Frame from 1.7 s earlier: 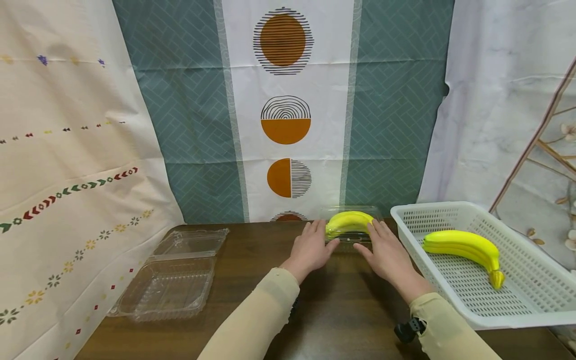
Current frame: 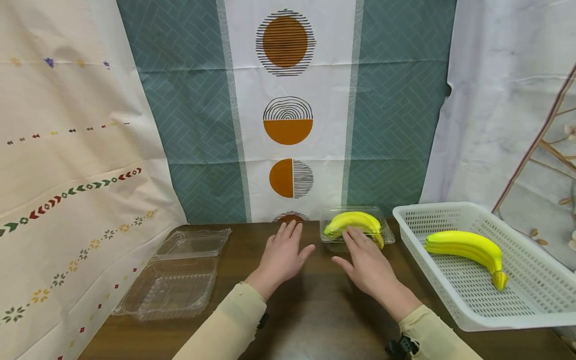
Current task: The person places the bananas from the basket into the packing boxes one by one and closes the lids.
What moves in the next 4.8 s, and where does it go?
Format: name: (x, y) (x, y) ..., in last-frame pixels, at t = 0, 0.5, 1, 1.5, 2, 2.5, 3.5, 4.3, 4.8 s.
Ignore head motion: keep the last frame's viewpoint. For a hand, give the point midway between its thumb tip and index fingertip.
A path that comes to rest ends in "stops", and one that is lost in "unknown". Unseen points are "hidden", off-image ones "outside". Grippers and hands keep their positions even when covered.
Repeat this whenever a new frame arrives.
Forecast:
left hand: (305, 236) (295, 237) (282, 239) (265, 243) (248, 246) (231, 248) (199, 258) (172, 262) (157, 265)
right hand: (337, 246) (326, 249) unknown

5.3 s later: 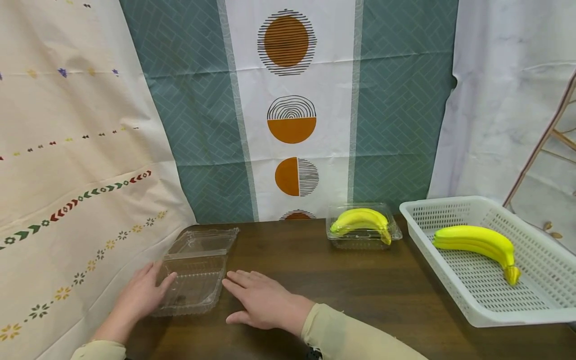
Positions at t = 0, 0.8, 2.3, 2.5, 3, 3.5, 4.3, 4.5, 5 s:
empty clear plastic clamshell box: (192, 271) (192, 272) (202, 272) (205, 272) (214, 270) (224, 268) (239, 265) (243, 265) (252, 264)
left hand: (163, 266) (160, 273) (173, 275) (176, 275) (188, 274) (199, 272) (217, 270) (222, 270) (232, 269)

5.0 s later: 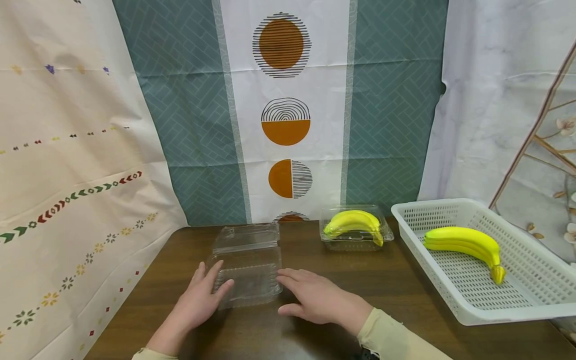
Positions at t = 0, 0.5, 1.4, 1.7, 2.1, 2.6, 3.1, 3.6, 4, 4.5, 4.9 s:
empty clear plastic clamshell box: (247, 266) (255, 265) (268, 264) (272, 263) (276, 263) (281, 263) stops
left hand: (225, 271) (234, 272) (247, 273) (250, 274) (252, 275) (253, 276) (249, 276) stops
right hand: (274, 296) (283, 292) (300, 288) (304, 286) (308, 287) (315, 287) unknown

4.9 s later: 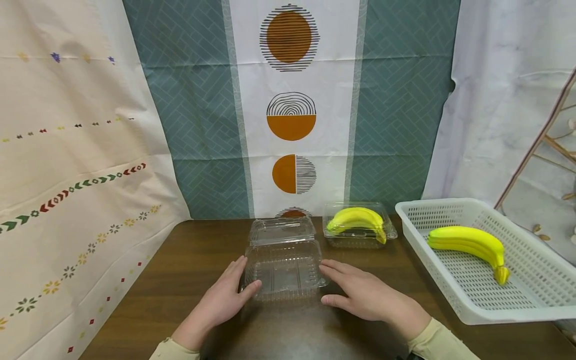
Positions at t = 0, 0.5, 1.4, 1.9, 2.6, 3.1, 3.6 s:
right hand: (318, 281) (325, 275) (348, 259) (364, 248) (391, 229) (414, 220) (433, 220)

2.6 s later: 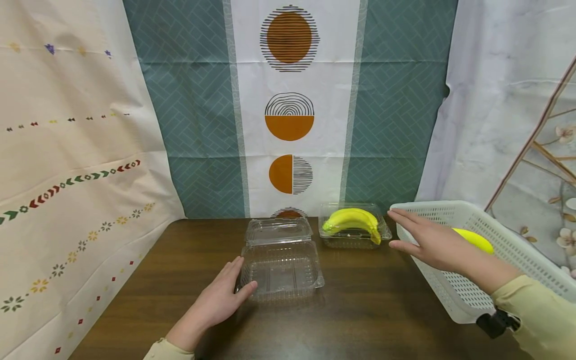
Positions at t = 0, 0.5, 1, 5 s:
right hand: (387, 230) (410, 221) (428, 221) unknown

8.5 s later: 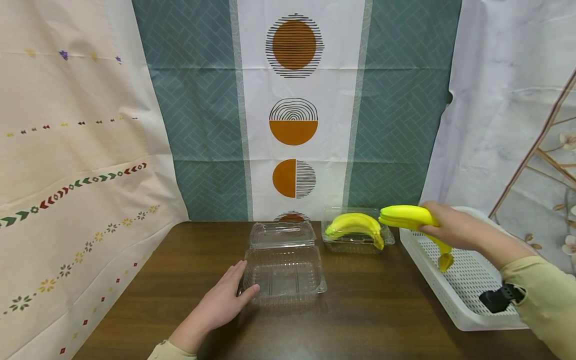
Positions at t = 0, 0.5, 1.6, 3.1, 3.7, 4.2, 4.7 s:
yellow banana bunch: (419, 219) (409, 216) (369, 216) (318, 222) (300, 224) (288, 232) (285, 240)
right hand: (417, 223) (406, 219) (365, 219) (314, 225) (297, 225) (285, 234) (282, 241)

